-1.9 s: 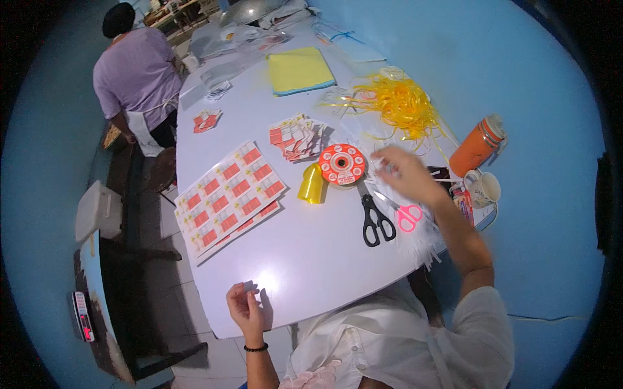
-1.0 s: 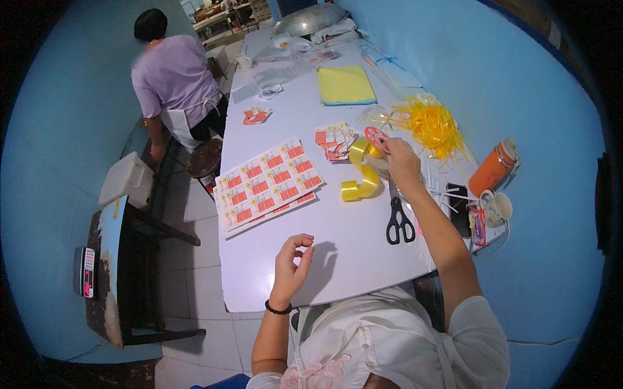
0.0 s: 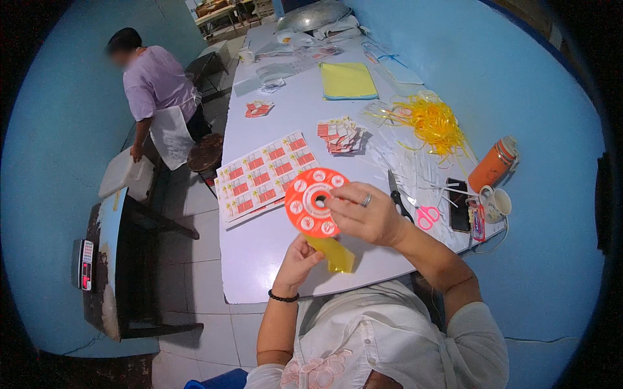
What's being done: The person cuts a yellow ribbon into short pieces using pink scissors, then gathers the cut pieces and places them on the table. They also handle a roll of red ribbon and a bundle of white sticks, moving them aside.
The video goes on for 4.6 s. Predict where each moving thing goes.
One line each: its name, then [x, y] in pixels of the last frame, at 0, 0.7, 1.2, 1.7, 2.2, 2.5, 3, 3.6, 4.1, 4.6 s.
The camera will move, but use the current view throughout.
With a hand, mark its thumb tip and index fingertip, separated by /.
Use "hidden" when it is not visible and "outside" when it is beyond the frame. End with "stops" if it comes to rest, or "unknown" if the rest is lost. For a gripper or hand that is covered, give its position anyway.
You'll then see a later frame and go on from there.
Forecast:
red ribbon spool: [318, 202] [340, 211] [340, 186] [332, 189] [332, 189] [332, 189] [332, 189] [346, 194] [351, 188] [351, 188]
wide yellow ribbon: [331, 253] [275, 250] [216, 225] [323, 234] [312, 262] [309, 264] [323, 266] [174, 269] [290, 245] [292, 232]
left hand: [322, 252]/[323, 230] [247, 252]/[253, 237] [207, 251]/[199, 228] [311, 273]/[303, 246] [254, 241]/[259, 233] [259, 229]/[269, 224] [313, 234]/[317, 234] [150, 278]/[151, 265] [264, 220]/[260, 214] [260, 205]/[249, 198]
right hand: [344, 222]/[340, 215] [356, 225]/[345, 215] [354, 210]/[351, 190] [339, 196]/[330, 192] [341, 262]/[332, 260] [336, 279]/[331, 275] [335, 246]/[334, 239] [351, 197]/[355, 188] [312, 288]/[299, 254] [321, 275]/[318, 257]

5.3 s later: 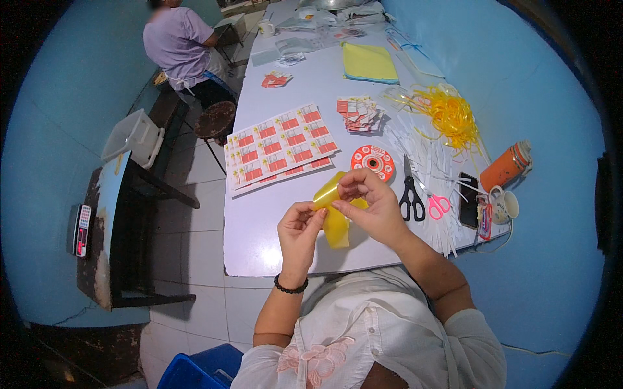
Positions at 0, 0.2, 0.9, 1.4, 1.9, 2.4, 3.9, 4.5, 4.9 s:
wide yellow ribbon: [333, 209] [333, 207] [331, 206] [331, 208] [332, 206] [330, 203] [316, 236] [321, 195] [332, 206]
left hand: [322, 212]/[320, 206] [322, 213]/[319, 202] [321, 214]/[317, 203] [322, 214]/[317, 204] [319, 210]/[314, 200] [318, 212]/[312, 207] [311, 206]/[323, 194] [284, 201]/[294, 191] [333, 217]/[332, 207]
right hand: [337, 205]/[341, 185] [336, 206]/[342, 187] [337, 206]/[334, 190] [338, 206]/[331, 192] [335, 204]/[333, 180] [335, 205]/[330, 189] [343, 288]/[341, 283] [370, 218]/[370, 208] [349, 211]/[345, 198]

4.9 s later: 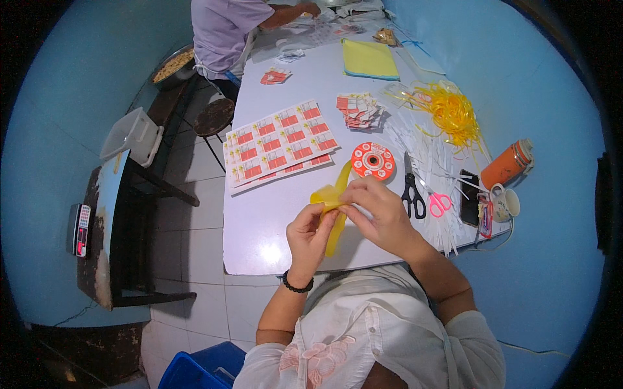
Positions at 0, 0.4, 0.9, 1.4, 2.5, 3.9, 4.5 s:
red ribbon spool: [373, 161] [373, 161] [373, 161] [373, 161] [373, 161] [373, 161] [369, 174]
wide yellow ribbon: [332, 204] [335, 214] [334, 216] [333, 217] [341, 201] [339, 195] [322, 236]
left hand: [333, 215]/[332, 205] [337, 218]/[334, 206] [327, 215]/[322, 206] [324, 215]/[316, 206] [321, 222]/[346, 211] [335, 232]/[341, 220] [317, 210]/[334, 208]
right hand: [350, 209]/[346, 196] [346, 208]/[349, 179] [344, 211]/[347, 189] [342, 210]/[345, 194] [350, 235]/[343, 223] [357, 241]/[345, 229] [372, 185]/[374, 174]

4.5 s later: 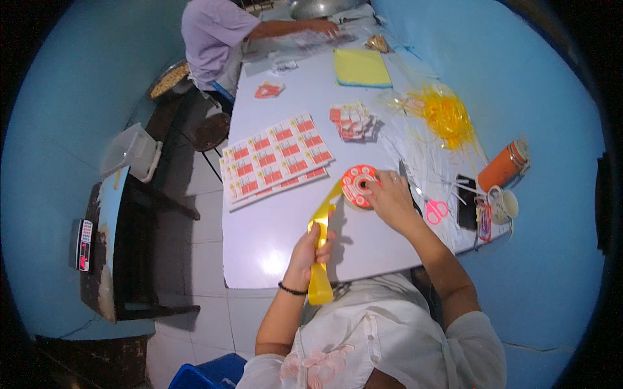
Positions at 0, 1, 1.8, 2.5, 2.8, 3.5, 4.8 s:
red ribbon spool: [362, 186] [369, 159] stops
wide yellow ribbon: [319, 248] [307, 235] [306, 219] [313, 256] [330, 256] [320, 231] [302, 240]
left hand: [313, 223]/[330, 220] [298, 226]/[309, 206] [295, 235]/[320, 220] [314, 239]/[333, 239] [331, 289]/[343, 265] [315, 209]/[327, 198] [297, 230]/[310, 218]
right hand: [367, 196]/[369, 185] [320, 207]/[312, 190] [323, 271]/[306, 263] [334, 238]/[326, 220] [352, 284]/[336, 266] [338, 302]/[324, 292] [321, 224]/[313, 210]

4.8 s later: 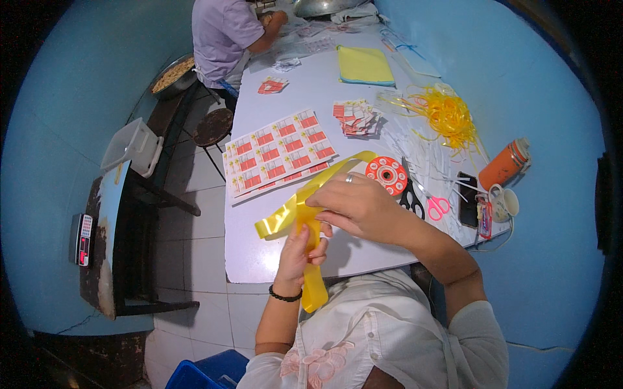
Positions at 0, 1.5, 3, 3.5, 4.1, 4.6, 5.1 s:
red ribbon spool: [386, 176] [386, 176] [370, 181] [385, 168] stops
wide yellow ribbon: [307, 233] [316, 241] [184, 251] [310, 225] [315, 219] [317, 239] [340, 191]
left hand: [301, 223]/[314, 212] [322, 224]/[336, 222] [163, 259]/[174, 261] [307, 222]/[322, 211] [310, 212]/[327, 193] [317, 214]/[328, 204] [318, 224]/[335, 222]
right hand: [326, 217]/[319, 203] [330, 219]/[324, 203] [371, 186]/[376, 177] [326, 208]/[316, 195] [330, 275]/[317, 269] [333, 247]/[325, 236] [348, 232]/[340, 221]

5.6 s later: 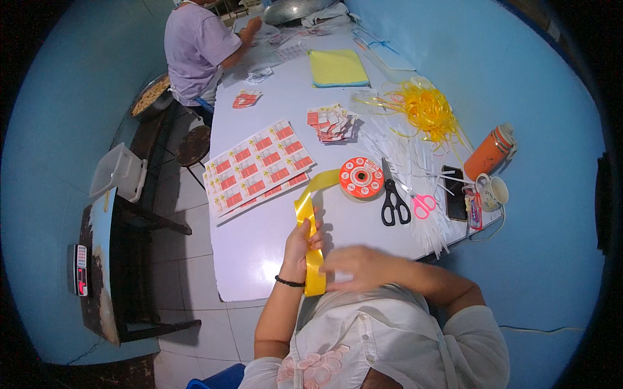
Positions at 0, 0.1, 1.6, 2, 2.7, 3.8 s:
wide yellow ribbon: [311, 243] [310, 248] [249, 263] [292, 256] [298, 263] [301, 259]
left hand: [306, 218]/[315, 208] [306, 222]/[315, 213] [232, 251]/[237, 236] [286, 245]/[295, 226] [298, 250]/[310, 235] [298, 242]/[307, 243]
right hand: [332, 285]/[325, 273] [344, 226]/[344, 210] [325, 207]/[318, 195] [299, 232]/[286, 215] [300, 240]/[283, 226] [310, 251]/[301, 236]

